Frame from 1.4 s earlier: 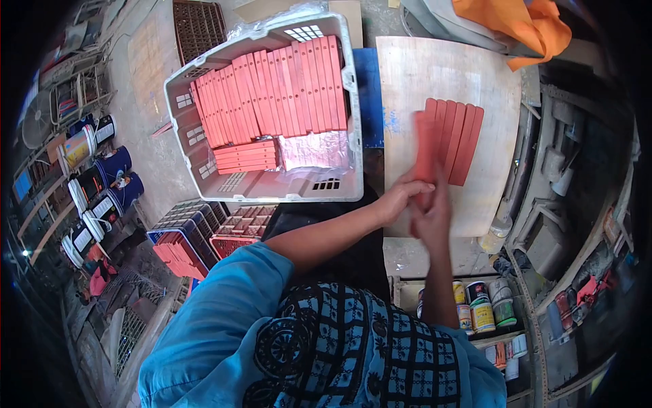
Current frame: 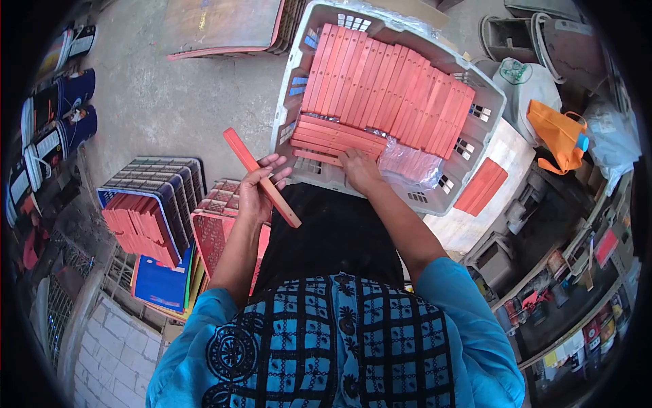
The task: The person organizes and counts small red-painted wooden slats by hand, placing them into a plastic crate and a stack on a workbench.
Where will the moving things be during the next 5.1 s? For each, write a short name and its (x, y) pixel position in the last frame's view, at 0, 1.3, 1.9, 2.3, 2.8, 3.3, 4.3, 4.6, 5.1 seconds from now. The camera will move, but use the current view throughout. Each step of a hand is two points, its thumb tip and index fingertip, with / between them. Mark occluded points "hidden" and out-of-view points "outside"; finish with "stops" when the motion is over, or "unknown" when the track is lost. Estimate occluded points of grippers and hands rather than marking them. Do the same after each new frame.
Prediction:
red wooden slat: (262, 177) (279, 182) (347, 191) (323, 175) (320, 173) (361, 176) (434, 233) (425, 261) (402, 272)
red wooden slat: (321, 157) (322, 151) (377, 180) (408, 176) (407, 171) (394, 168) (437, 234) (427, 260) (402, 272)
left hand: (268, 170)/(276, 156) (286, 178)/(291, 169) (358, 194)/(364, 184) (333, 170)/(339, 162) (329, 169)/(334, 160) (370, 173)/(378, 162) (438, 239)/(438, 231) (425, 266)/(425, 259) (404, 278)/(397, 274)
right hand: (347, 166)/(345, 158) (351, 163)/(349, 155) (373, 186)/(375, 174) (409, 170)/(408, 170) (404, 162)/(402, 162) (392, 181)/(398, 169) (414, 267)/(424, 263) (379, 278)/(382, 276) (382, 257)/(383, 254)

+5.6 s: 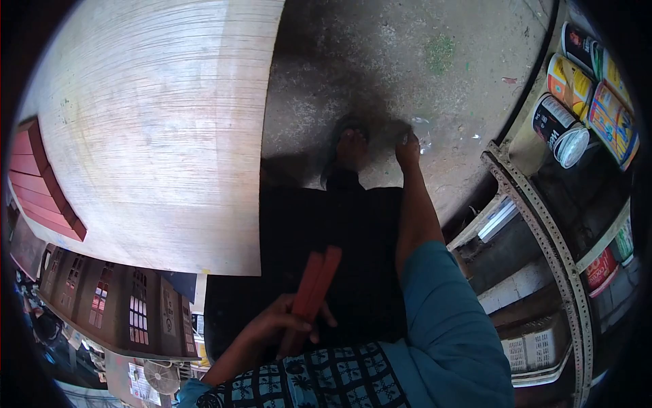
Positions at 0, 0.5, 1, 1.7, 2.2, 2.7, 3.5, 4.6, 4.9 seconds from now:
red wooden slat: (301, 304) (292, 298) (296, 310) outside outside outside (187, 387) (173, 385) (172, 381)
red wooden slat: (318, 294) (307, 287) (308, 302) outside outside outside (182, 384) (168, 383) (167, 377)
clear plastic sheet: (418, 135) (429, 131) (446, 134) outside outside (155, 407) (145, 330) (134, 327) (130, 325)
left hand: (307, 328)/(325, 309) (293, 327)/(316, 303) (297, 334)/(322, 308) outside outside outside (185, 383)/(181, 372) (172, 377)/(167, 371) (171, 372)/(167, 365)
right hand: (398, 137)/(405, 128) (408, 122)/(415, 116) (446, 133)/(449, 129) outside outside (147, 405)/(135, 396) (166, 348)/(152, 341) (156, 343)/(145, 337) (169, 379)/(159, 368)

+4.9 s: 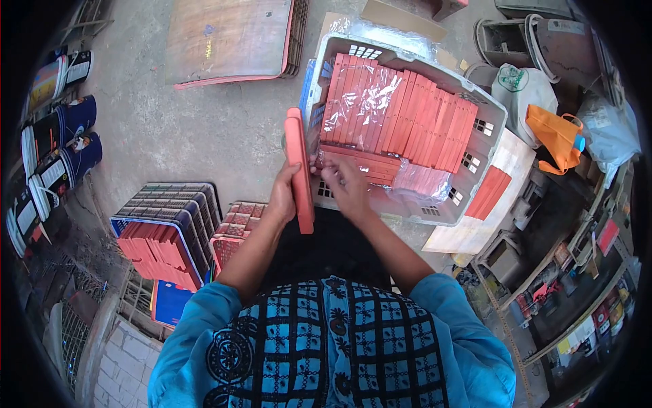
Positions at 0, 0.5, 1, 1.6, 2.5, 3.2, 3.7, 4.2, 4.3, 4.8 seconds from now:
red wooden slat: (298, 174) (352, 155) (347, 162) (341, 158) (350, 155) (323, 140) stops
red wooden slat: (303, 163) (361, 157) (354, 162) (351, 155) (357, 155) (331, 141) stops
left hand: (297, 164)/(308, 156) (354, 182)/(347, 165) (339, 177)/(338, 159) (342, 182)/(338, 151) (342, 176)/(347, 157) (292, 184)/(294, 165) (363, 152)/(368, 138) (494, 214)/(491, 209) (489, 205)/(484, 200) (480, 197)/(475, 191)
right hand: (325, 180)/(329, 153) (348, 177)/(364, 159) (343, 165)/(349, 154) (348, 161)/(351, 148) (342, 170)/(349, 164) (321, 156)/(335, 136) (478, 194)/(492, 191) (485, 200)/(498, 207) (485, 201)/(494, 206) (484, 201)/(491, 204)

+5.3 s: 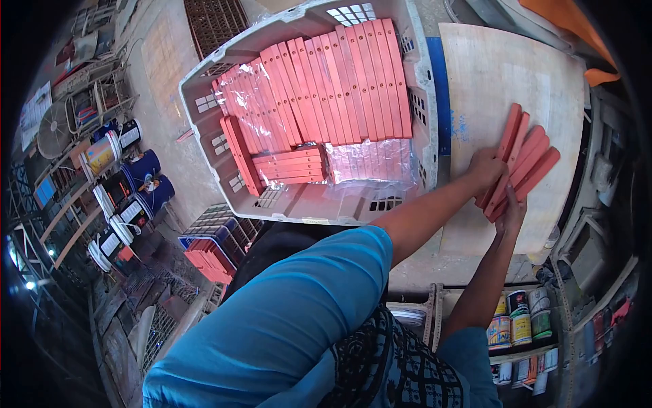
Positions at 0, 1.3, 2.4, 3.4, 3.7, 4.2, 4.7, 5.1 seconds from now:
clear plastic sheet: (253, 110) (253, 110) (237, 120) (215, 124) (204, 126) stops
bundle of red wooden slats: (517, 165) (179, 180) stops
pair of red wooden slats: hidden (236, 162) (255, 153) (255, 153) (240, 156) (199, 166) (160, 180) (130, 193)
left hand: (503, 172)/(505, 158) (171, 203)/(183, 180) stops
right hand: (511, 183)/(517, 175) (229, 172)/(236, 160) (256, 155)/(262, 149) (258, 149)/(265, 142) (257, 148)/(265, 141) (249, 141)/(259, 131) (245, 153)/(254, 139) (252, 153)/(259, 141)

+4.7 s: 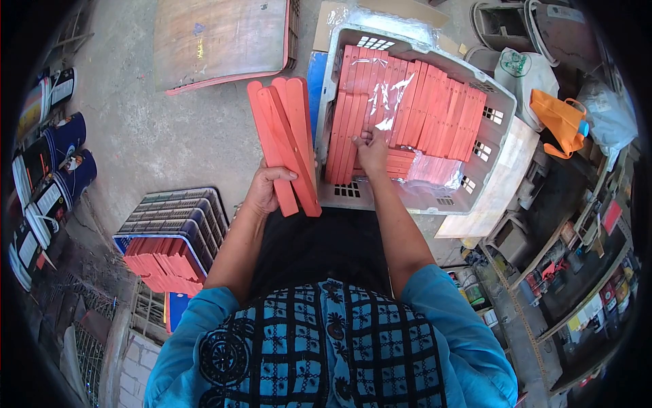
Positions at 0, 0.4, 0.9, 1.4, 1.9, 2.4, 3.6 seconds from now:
bundle of red wooden slats: (285, 147) (289, 147) (309, 149) (299, 149) (291, 155) (318, 154) (300, 152)
pair of red wooden slats: (352, 140) (364, 146) stops
red wooden slat: hidden hidden (330, 147) (385, 152) (364, 140) (369, 141) (369, 141)
red wooden slat: hidden hidden hidden hidden hidden (332, 148) (384, 136)
left hand: (292, 178)/(302, 145) (295, 179)/(304, 147) (316, 174)/(321, 150) (312, 170)/(317, 145) (305, 175)/(308, 151) (328, 175)/(332, 159) (318, 167)/(310, 141)
right hand: (355, 137)/(365, 126) (359, 139)/(366, 129) (336, 159)/(336, 144) (377, 147)/(381, 135) (362, 146)/(369, 135) (336, 172)/(339, 147) (382, 153)/(391, 145)

